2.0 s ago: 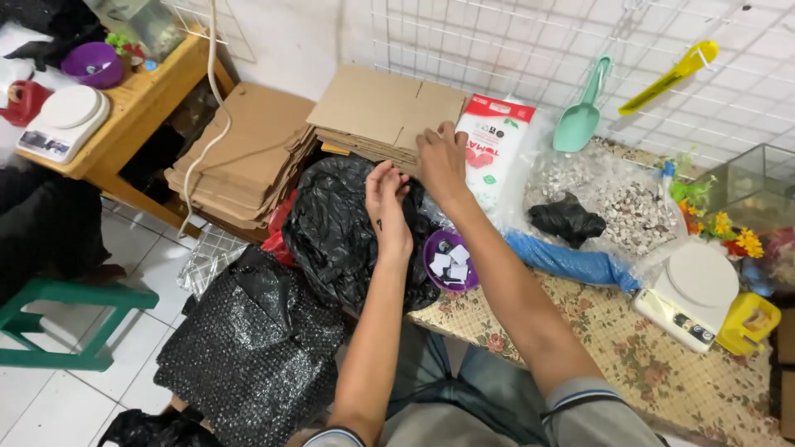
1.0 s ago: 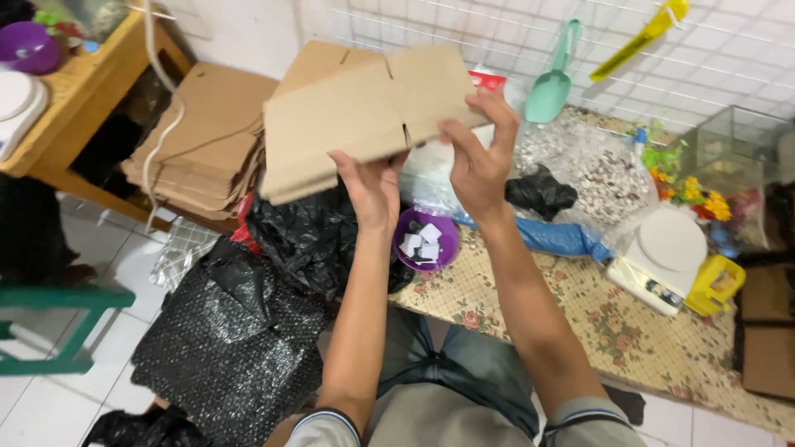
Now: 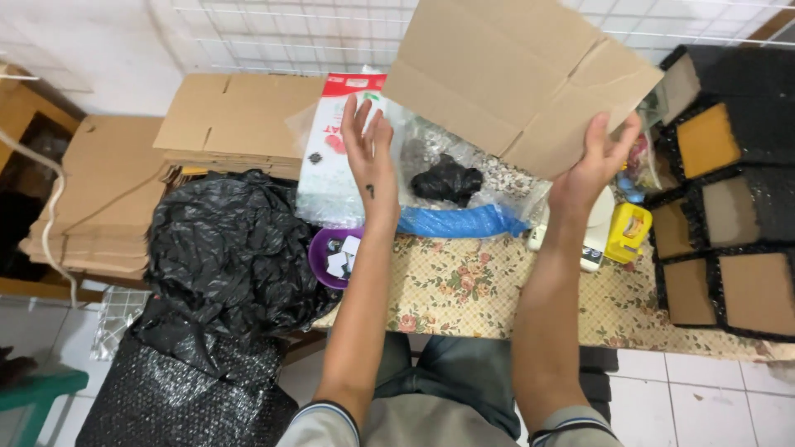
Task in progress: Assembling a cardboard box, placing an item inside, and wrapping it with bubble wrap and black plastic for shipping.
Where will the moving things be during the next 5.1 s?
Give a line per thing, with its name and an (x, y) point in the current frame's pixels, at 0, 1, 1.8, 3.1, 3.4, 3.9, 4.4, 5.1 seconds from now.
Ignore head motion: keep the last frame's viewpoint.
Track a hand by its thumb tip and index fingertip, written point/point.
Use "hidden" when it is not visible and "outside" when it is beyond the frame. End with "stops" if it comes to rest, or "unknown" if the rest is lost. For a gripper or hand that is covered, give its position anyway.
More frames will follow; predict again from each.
brown cardboard box: (515, 77) (484, 98) (472, 144) (479, 145) (511, 147) (476, 134) (487, 134) (478, 115)
left hand: (381, 121)/(349, 98) (403, 146)/(396, 107) (417, 137)/(400, 95) (415, 137)/(442, 123) (476, 177)/(468, 134) (437, 145)/(402, 114) (443, 139)/(423, 114) (409, 132)/(394, 121)
right hand: (604, 116)/(627, 103) (541, 138)/(550, 112) (533, 161)/(512, 117) (545, 139)/(530, 122) (583, 140)/(582, 124) (520, 146)/(533, 119) (554, 134)/(561, 118) (560, 172)/(554, 134)

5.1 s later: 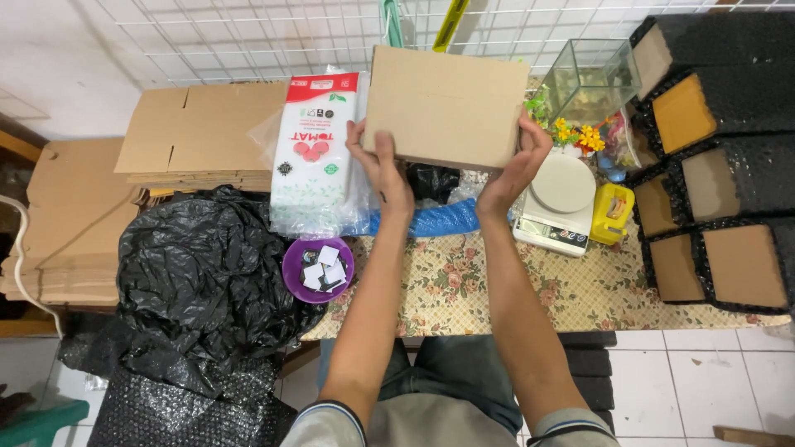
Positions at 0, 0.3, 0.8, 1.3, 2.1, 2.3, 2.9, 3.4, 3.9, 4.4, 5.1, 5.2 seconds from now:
brown cardboard box: (445, 108) (449, 115) (448, 119) (456, 128) (472, 130) (463, 122) (438, 133) (446, 103) (418, 95) (462, 99) (482, 97) (483, 98)
left hand: (377, 132)/(361, 121) (380, 141)/(355, 115) (355, 138)/(366, 125) (373, 137)/(372, 119) (392, 136)/(394, 95) (385, 156)/(385, 100) (384, 136)/(368, 113) (434, 139)/(350, 111) (440, 142)/(371, 109) (457, 156)/(444, 122) (462, 158)/(466, 146) (470, 160)/(468, 150)
right hand: (533, 162)/(525, 122) (525, 130)/(523, 98) (502, 135)/(533, 105) (513, 130)/(518, 95) (526, 126)/(538, 98) (515, 129)/(533, 102) (498, 141)/(486, 117) (510, 127)/(513, 100) (444, 160)/(473, 106) (483, 128)/(514, 92) (508, 132)/(520, 114) (511, 129)/(535, 103)

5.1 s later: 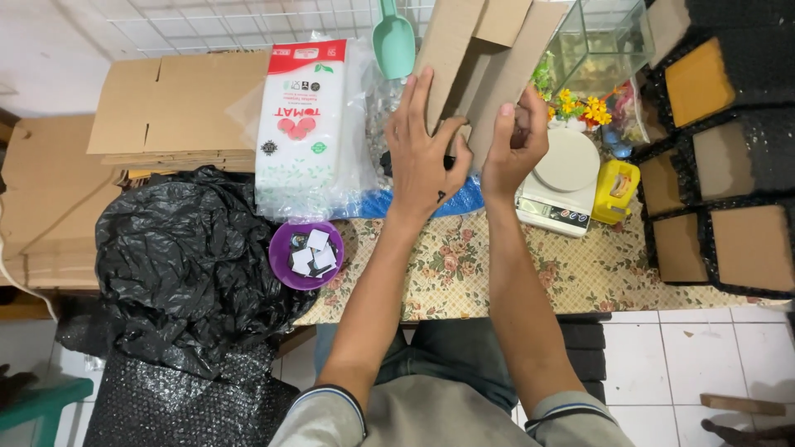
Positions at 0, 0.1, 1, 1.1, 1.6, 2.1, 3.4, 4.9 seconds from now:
brown cardboard box: (482, 68) (483, 70) (472, 65) (471, 64) (476, 66) (461, 65) (435, 167) (443, 160)
left hand: (459, 137)/(463, 124) (468, 140)/(466, 128) (450, 152)/(462, 154) (449, 154)/(462, 161) (458, 144)/(471, 123) (438, 121)/(447, 96) (439, 174)/(412, 105) (407, 162)/(435, 122)
right hand: (509, 108)/(523, 87) (513, 105)/(540, 75) (501, 104)/(509, 66) (497, 103)/(507, 64) (475, 102)/(522, 72) (463, 115)/(512, 65) (444, 137)/(443, 84) (455, 99)/(447, 77)

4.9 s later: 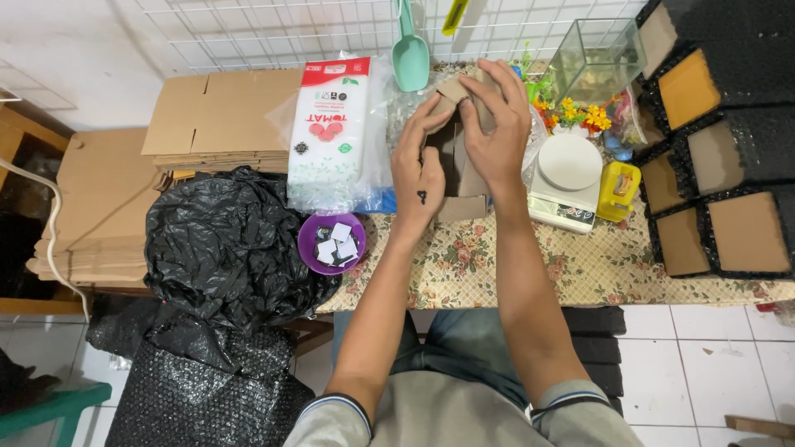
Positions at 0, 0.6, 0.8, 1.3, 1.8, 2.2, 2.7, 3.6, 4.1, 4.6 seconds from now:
brown cardboard box: (457, 149) (457, 143) (456, 147) (460, 154) (443, 140) (442, 121) (453, 125) (466, 136) (460, 139) (461, 113)
left hand: (426, 151)/(450, 114) (439, 135)/(444, 105) (427, 129)/(443, 113) (452, 128)/(437, 87) (402, 118)/(386, 94) (391, 137)/(362, 128) (400, 136)/(372, 90) (410, 128)/(389, 85) (392, 134)/(381, 95) (389, 150)/(377, 106)
right hand: (467, 97)/(460, 78) (473, 103)/(480, 62) (484, 108)/(501, 78) (482, 121)/(487, 84) (504, 109)/(475, 99) (529, 114)/(530, 72) (543, 110)/(526, 80) (538, 122)/(550, 87) (536, 127)/(545, 89) (537, 123)/(551, 79)

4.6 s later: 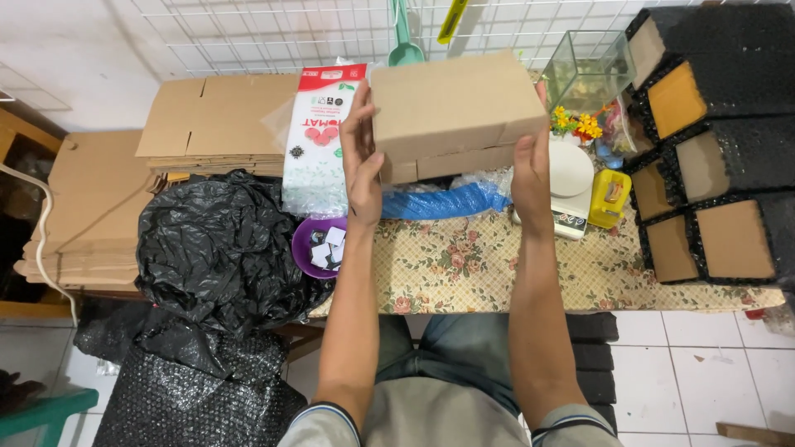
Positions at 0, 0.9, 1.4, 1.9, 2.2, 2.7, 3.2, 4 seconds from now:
brown cardboard box: (456, 118) (432, 125) (442, 149) (439, 145) (438, 143) (451, 153) (426, 143) (354, 106)
left hand: (385, 154)/(373, 110) (355, 147)/(379, 169) (421, 187)/(398, 117) (364, 150)/(343, 132) (380, 145)/(373, 131) (393, 154)/(386, 128) (363, 147)/(347, 123) (292, 132)/(264, 106)
right hand: (530, 129)/(544, 87) (519, 140)/(488, 150) (473, 177)/(495, 112) (509, 142)/(531, 117) (516, 137)/(524, 118) (408, 167)/(399, 166) (444, 156)/(433, 142) (414, 190)/(418, 150)

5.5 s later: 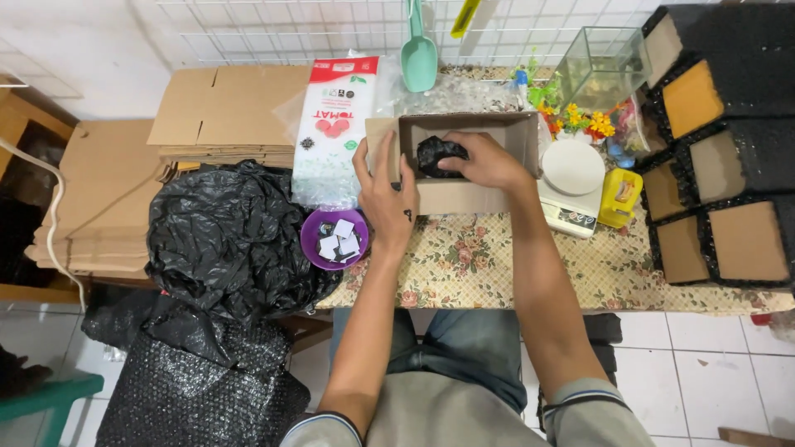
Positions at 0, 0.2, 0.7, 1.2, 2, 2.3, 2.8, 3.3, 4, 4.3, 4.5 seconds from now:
brown cardboard box: (462, 159) (461, 159) (466, 157) (464, 151) (462, 132) stops
small dark sticker: hidden hidden hidden hidden hidden hidden (325, 207) (412, 151) (461, 145) (480, 152) (477, 155)
left hand: (399, 157)/(393, 133) (399, 157)/(394, 132) (403, 156)/(398, 133) (405, 157)/(407, 135) (317, 155)/(324, 137) (262, 176)/(269, 163) (289, 176)/(287, 163) (403, 144)/(407, 146) (430, 134)/(437, 126) (459, 146)/(469, 135) (455, 152)/(458, 141)
right hand: (439, 161)/(438, 150) (443, 156)/(441, 154) (440, 156)/(441, 145) (443, 158)/(444, 163) (347, 210)/(339, 209) (328, 227)/(329, 229) (329, 207)/(316, 203) (423, 147)/(422, 137) (470, 136)/(476, 116) (486, 148)/(486, 136) (481, 149)/(480, 141)

